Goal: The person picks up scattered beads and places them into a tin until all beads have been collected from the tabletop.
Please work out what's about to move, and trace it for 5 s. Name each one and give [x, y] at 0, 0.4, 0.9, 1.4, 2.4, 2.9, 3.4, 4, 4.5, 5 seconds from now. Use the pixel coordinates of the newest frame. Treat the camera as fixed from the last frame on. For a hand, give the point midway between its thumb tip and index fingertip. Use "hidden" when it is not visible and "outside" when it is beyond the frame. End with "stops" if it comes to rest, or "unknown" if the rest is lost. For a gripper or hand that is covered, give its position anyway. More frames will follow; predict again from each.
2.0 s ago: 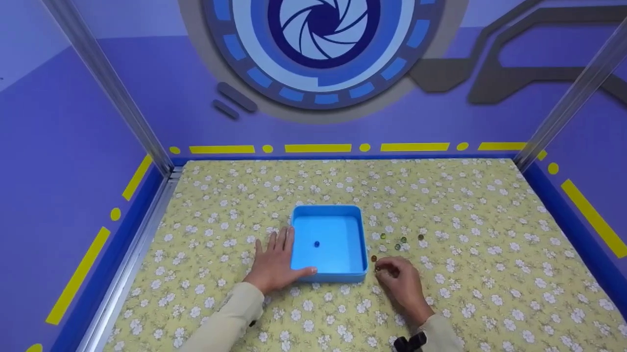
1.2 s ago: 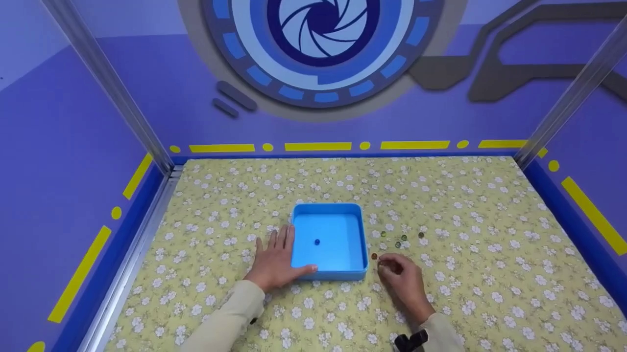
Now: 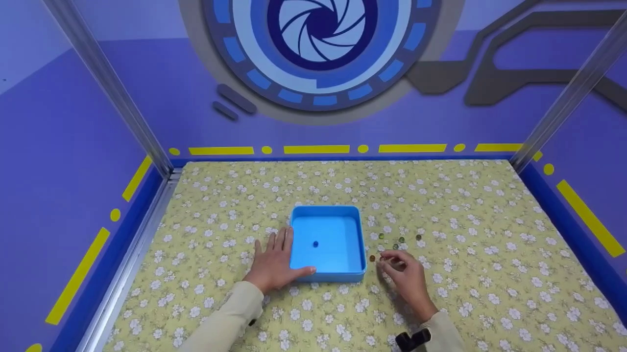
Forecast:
dark reddish glass bead: [381, 258] [381, 256] [382, 253] [381, 250] [375, 247] [372, 245] [369, 245] [366, 244] stops
right hand: [383, 261] [384, 260] [383, 257] [383, 255] [378, 249] [374, 248] [372, 247] [368, 247] stops

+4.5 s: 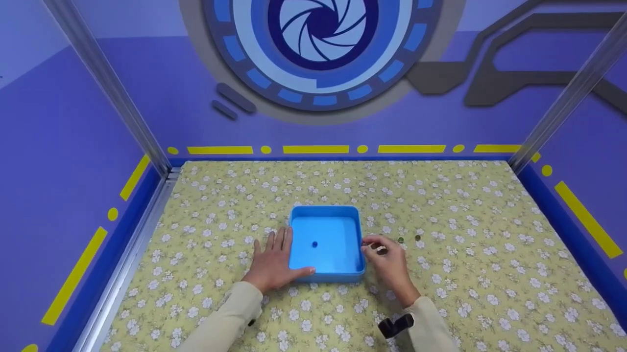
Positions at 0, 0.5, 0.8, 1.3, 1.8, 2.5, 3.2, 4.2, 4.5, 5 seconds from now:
dark reddish glass bead: [363, 243] [361, 243] [359, 241] [356, 239] [354, 236] [350, 234] [346, 231] [344, 228] [343, 226] [339, 226]
right hand: [365, 247] [364, 245] [362, 244] [359, 241] [357, 239] [352, 236] [349, 234] [346, 231] [345, 230] [342, 228]

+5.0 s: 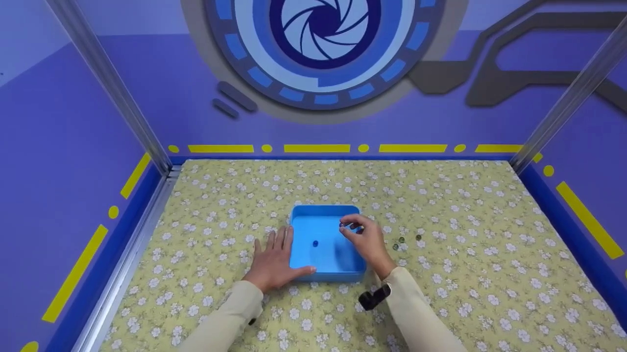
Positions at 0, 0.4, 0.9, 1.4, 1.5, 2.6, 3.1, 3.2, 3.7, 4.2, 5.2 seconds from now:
dark reddish glass bead: [341, 225] [338, 225] [334, 227] [333, 228] [332, 227] [330, 228] [312, 258] [312, 258] [312, 258] hidden hidden

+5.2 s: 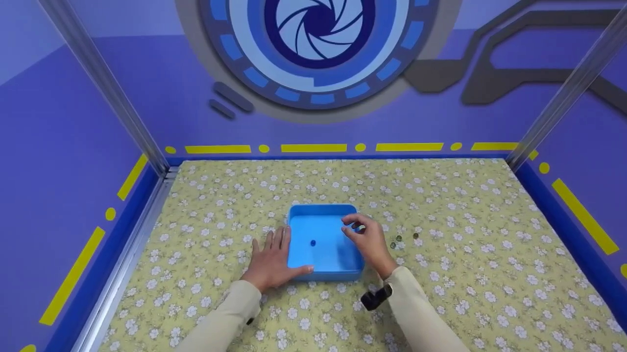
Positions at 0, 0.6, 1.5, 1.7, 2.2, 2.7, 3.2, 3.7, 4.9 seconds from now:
right hand: [345, 227] [348, 228] [354, 227] [354, 226] [355, 226] [359, 226] [361, 227] stops

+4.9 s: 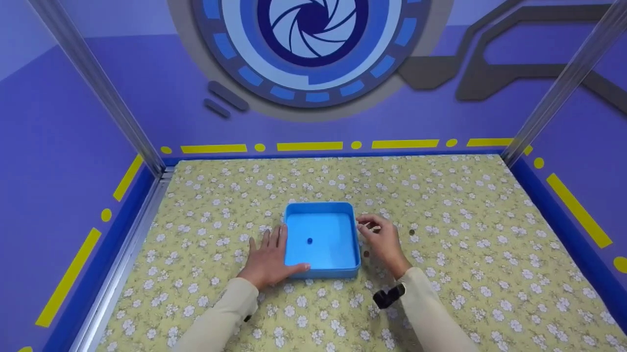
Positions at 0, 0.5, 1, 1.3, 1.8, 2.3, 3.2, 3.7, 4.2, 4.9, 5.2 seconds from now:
right hand: [360, 224] [363, 226] [366, 227] [369, 227] [372, 226] [376, 227] [383, 228] [387, 227] [392, 227] [398, 228] [400, 229]

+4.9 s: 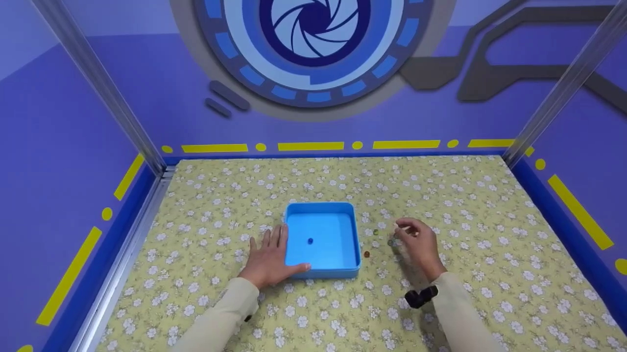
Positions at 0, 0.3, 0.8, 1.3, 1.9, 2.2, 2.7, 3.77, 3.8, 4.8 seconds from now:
right hand: [399, 229] [401, 230] [404, 233] [408, 235] stops

